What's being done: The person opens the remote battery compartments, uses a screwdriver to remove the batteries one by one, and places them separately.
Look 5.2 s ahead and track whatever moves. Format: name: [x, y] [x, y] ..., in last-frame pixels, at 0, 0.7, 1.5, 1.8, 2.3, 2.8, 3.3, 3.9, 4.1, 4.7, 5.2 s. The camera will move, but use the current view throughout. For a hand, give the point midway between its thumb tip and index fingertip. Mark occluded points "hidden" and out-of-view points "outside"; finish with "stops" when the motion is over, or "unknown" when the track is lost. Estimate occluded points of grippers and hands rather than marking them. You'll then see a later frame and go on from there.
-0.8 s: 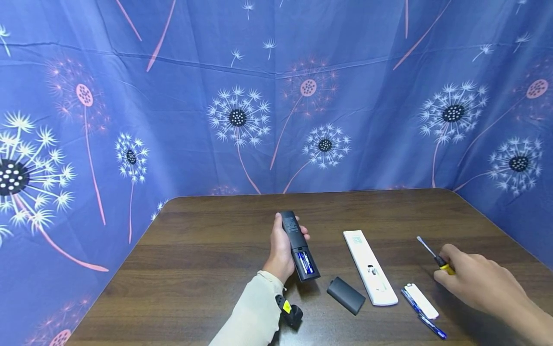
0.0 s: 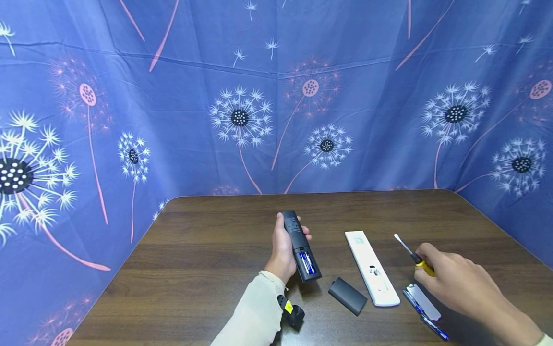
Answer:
yellow-handled screwdriver: [422, 264] [405, 262] [379, 261] [372, 263] [359, 274] [351, 280] [347, 282] [346, 282] [345, 281] [344, 264] [342, 279]
left hand: [295, 217] [295, 217] [296, 217] [296, 217] [298, 215] [303, 214] [305, 217] [306, 217] [306, 217] [308, 214] [304, 213]
right hand: [426, 268] [405, 262] [378, 264] [370, 267] [357, 282] [347, 286] [342, 288] [338, 288] [338, 287] [340, 274] [337, 284]

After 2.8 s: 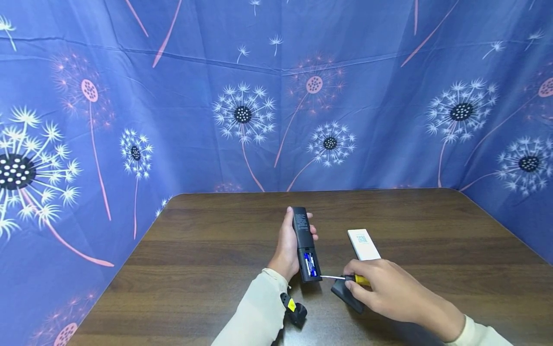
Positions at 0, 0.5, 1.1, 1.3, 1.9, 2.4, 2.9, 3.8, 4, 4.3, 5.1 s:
yellow-handled screwdriver: [354, 279] [351, 281] [349, 281] [348, 280] [347, 263] [345, 278] [346, 279] [345, 273] [343, 276] stops
right hand: [350, 285] [346, 287] [342, 287] [341, 286] [343, 273] [340, 283] [340, 285] [340, 280] [338, 281] [341, 285] [343, 285]

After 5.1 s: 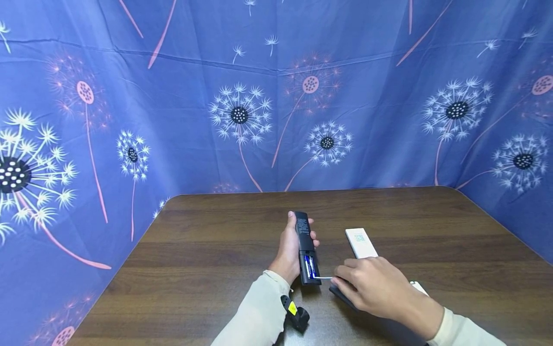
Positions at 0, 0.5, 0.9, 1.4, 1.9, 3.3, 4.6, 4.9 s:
yellow-handled screwdriver: [340, 279] [339, 278] [339, 277] [339, 276] [344, 263] [342, 281] stops
right hand: [340, 284] [338, 283] [339, 282] [339, 280] [344, 269] [343, 288] stops

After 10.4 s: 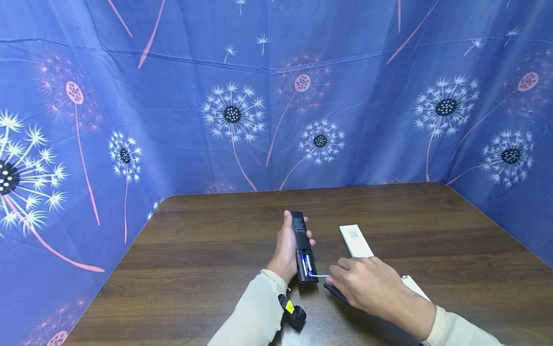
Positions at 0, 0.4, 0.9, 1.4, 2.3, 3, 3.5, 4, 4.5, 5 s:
yellow-handled screwdriver: [336, 276] [336, 276] [336, 275] [335, 273] [341, 273] [341, 279] [342, 277] [346, 276] [347, 277] [340, 266]
blue battery: [308, 264] [307, 264] [307, 262] [306, 261] [308, 263] [310, 265] [310, 265] [312, 265] [321, 269] [326, 269]
right hand: [339, 282] [338, 280] [339, 279] [338, 277] [342, 277] [339, 281] [341, 279] [345, 279] [346, 281] [339, 271]

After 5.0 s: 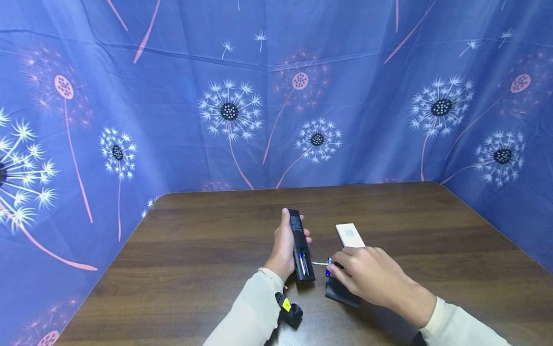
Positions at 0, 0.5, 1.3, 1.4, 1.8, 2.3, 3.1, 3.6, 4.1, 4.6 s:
yellow-handled screwdriver: [338, 265] [333, 254] [331, 251] [331, 251] [331, 251] [328, 249] stops
right hand: [337, 270] [326, 259] [322, 257] [322, 257] [322, 256] [322, 253] [323, 253] [323, 255] stops

